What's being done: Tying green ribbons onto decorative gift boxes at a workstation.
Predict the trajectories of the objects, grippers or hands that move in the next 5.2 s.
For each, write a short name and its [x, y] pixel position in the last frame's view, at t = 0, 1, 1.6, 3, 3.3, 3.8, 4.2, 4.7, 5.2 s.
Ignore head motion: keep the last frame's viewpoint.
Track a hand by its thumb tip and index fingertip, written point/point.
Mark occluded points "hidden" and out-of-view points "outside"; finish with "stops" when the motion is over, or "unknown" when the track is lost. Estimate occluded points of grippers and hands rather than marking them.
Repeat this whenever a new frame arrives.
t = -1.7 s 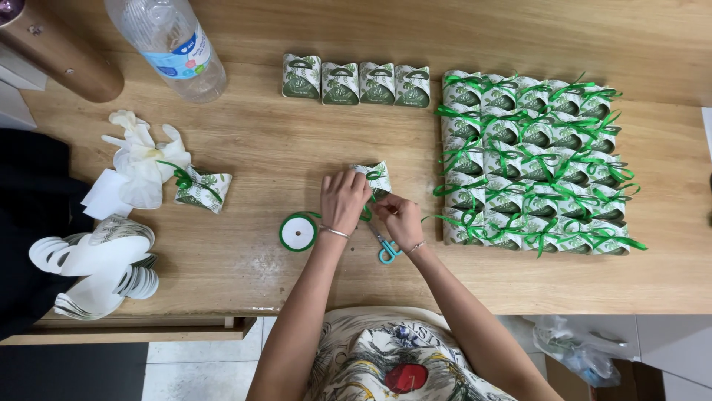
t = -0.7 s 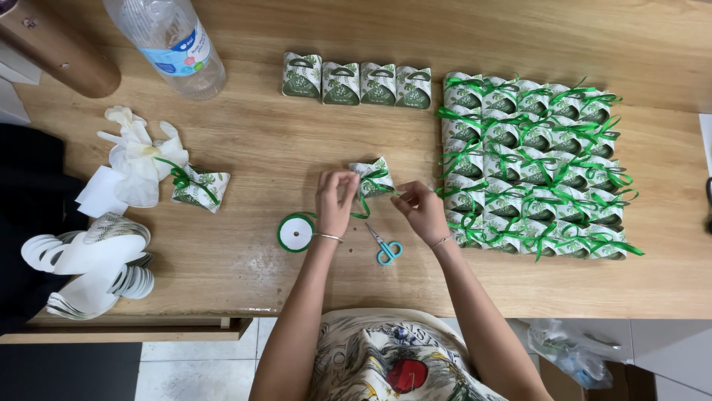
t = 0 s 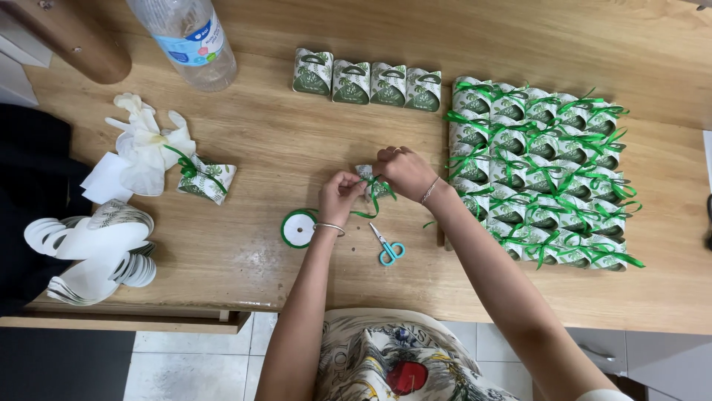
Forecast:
green and white gift box: [374, 182] [383, 180] [380, 184] [459, 143] [464, 143] [490, 148] [472, 149] [477, 151] [472, 167]
left hand: [364, 184]/[358, 179] [366, 185]/[365, 182] [361, 178]/[360, 179] [443, 118]/[436, 76] [434, 126]/[428, 123] [508, 163]/[500, 114] [466, 136]/[459, 135] [451, 150]/[452, 113] [465, 150]/[478, 133]
right hand: [382, 178]/[380, 176] [374, 169]/[372, 160] [377, 158]/[376, 150] [478, 155]/[467, 120] [479, 159]/[474, 120] [479, 171]/[488, 126] [480, 175]/[495, 125] [498, 175]/[495, 130] [474, 188]/[481, 143]

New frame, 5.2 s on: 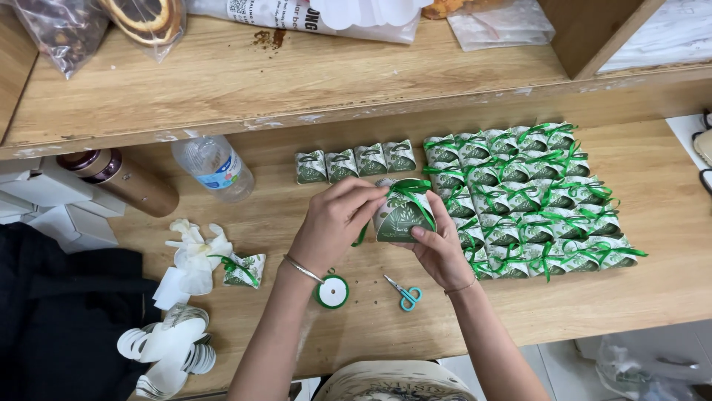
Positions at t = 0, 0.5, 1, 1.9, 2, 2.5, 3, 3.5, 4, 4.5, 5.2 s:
green and white gift box: [403, 213] [389, 248] [383, 249] [370, 246] [368, 244] [367, 245] [360, 238] [353, 215] stops
left hand: [380, 202]/[386, 188] [366, 224]/[365, 234] [363, 235]/[353, 219] [355, 249]/[352, 243] [352, 249]/[352, 246] [355, 246]/[355, 247] [342, 240]/[347, 238] [331, 211]/[336, 213] [334, 216]/[340, 217] [334, 215]/[339, 214] [344, 220]/[340, 212]
right hand: [416, 229]/[420, 190] [400, 251]/[394, 231] [392, 250]/[389, 238] [372, 261]/[380, 251] [373, 258]/[375, 249] [381, 254]/[386, 252] [382, 232]/[378, 236] [366, 215]/[368, 203] [358, 227]/[368, 222] [376, 217]/[377, 219] [379, 224]/[380, 217]

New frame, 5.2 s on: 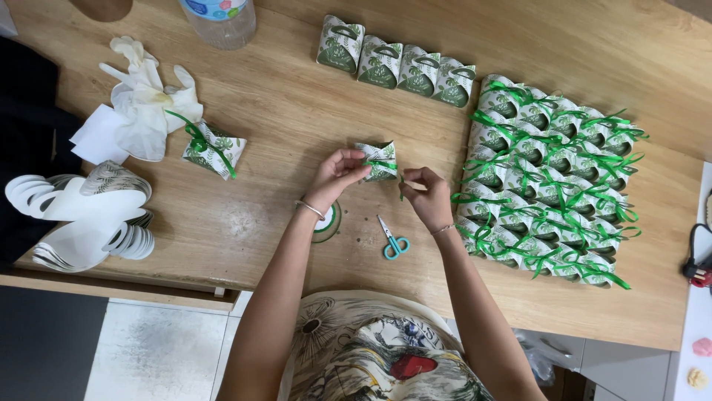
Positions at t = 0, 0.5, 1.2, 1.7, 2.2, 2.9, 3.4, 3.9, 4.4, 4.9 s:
left hand: [366, 168]/[363, 155] [366, 168]/[363, 156] [364, 181]/[359, 170] [371, 177]/[365, 173] [354, 151]/[360, 162] [360, 155]/[365, 154] [362, 154]/[365, 153] [356, 159]/[361, 156] [362, 178]/[358, 170] [372, 195]/[369, 188]
right hand: [402, 185]/[406, 178] [391, 171]/[405, 161] [384, 172]/[391, 166] [387, 155]/[388, 155] [388, 149]/[390, 154] [386, 147]/[385, 152] [388, 144]/[387, 150] [393, 157]/[392, 148] [394, 163]/[399, 169] [385, 190]/[404, 167]

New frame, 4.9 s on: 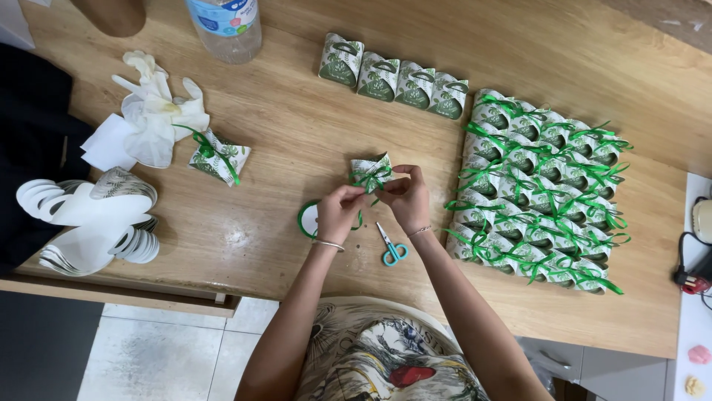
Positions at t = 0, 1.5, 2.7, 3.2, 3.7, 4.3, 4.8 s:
green and white gift box: [370, 173] [355, 185] [355, 185] [355, 185] [369, 210] [417, 229] [501, 304]
small teal-handled scissors: [392, 247] [389, 227] [372, 205] [383, 216] [408, 291] [421, 293] [464, 325]
left hand: [365, 197]/[363, 191] [347, 216]/[350, 216] [345, 220]/[349, 221] [337, 233]/[325, 221] [367, 219]/[360, 208] [421, 235]/[413, 227] [511, 313]/[514, 305]
right hand: [378, 193]/[396, 171] [391, 234]/[407, 223] [374, 213]/[384, 208] [393, 224]/[405, 214] [415, 304]/[422, 295] [425, 307]/[431, 308] [487, 353]/[487, 348]

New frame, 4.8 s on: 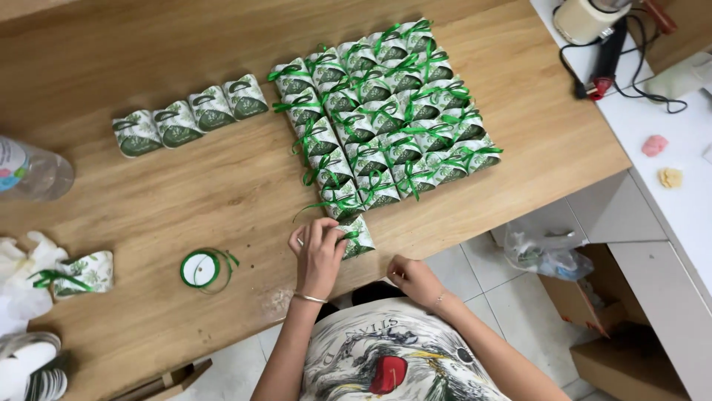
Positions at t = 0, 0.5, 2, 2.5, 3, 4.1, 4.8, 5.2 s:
green and white gift box: [136, 133] [136, 133] [136, 133] [148, 148] [182, 196] [240, 243] stops
green ribbon spool: [200, 268] [200, 268] [200, 268] [200, 268] [200, 268] [219, 316] [181, 323] [128, 322]
small teal-handled scissors: [369, 270] [422, 268] [315, 258] [304, 277] [305, 274] [250, 307] stops
left hand: [347, 242]/[341, 235] [360, 236]/[355, 228] [171, 293]/[144, 281] [134, 154]/[119, 130] [163, 189]/[156, 187] [217, 321]/[201, 315] [170, 327]/[176, 314] [115, 320]/[118, 315]
right hand: [392, 278]/[391, 274] [428, 270]/[427, 266] [327, 274]/[327, 265] [312, 303]/[313, 288] [303, 294]/[312, 288] [202, 323]/[191, 278] [258, 264]/[255, 257] [303, 283]/[302, 277]

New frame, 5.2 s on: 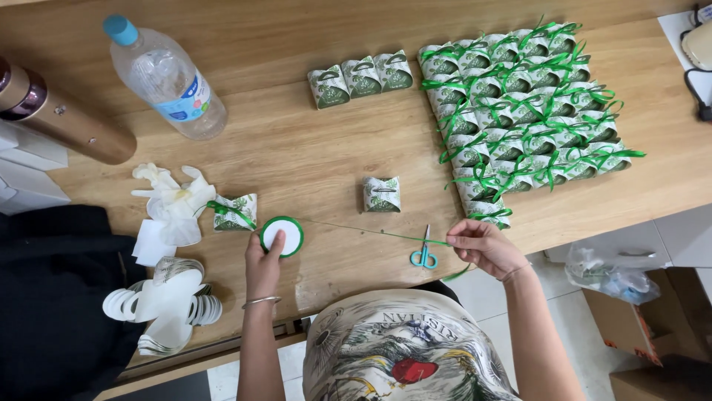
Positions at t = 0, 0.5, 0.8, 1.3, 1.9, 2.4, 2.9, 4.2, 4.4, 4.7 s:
green and white gift box: [382, 194] [382, 194] [382, 194] [382, 194] [382, 194] [382, 194] [390, 191] [378, 195] [363, 207] [351, 216]
green ribbon spool: [281, 236] [314, 226] [320, 232] [333, 269] [338, 263] [338, 263] [338, 263] [338, 263] [338, 263] hidden
left hand: [283, 231]/[278, 228] [317, 224]/[309, 219] [322, 228]/[314, 223] [339, 265]/[329, 251] [429, 222]/[422, 211] [399, 231]/[396, 224] [379, 168]/[379, 164] [380, 109]/[376, 111] [364, 126]/[363, 129] [381, 256]/[375, 249]
right hand: [454, 241]/[452, 235] [542, 268]/[536, 258] [566, 257]/[561, 251] [551, 191]/[553, 187] [418, 224]/[427, 200] [404, 244]/[401, 248] [401, 206]/[399, 212] [385, 219]/[389, 212] [375, 224]/[373, 215] [364, 223]/[358, 224]

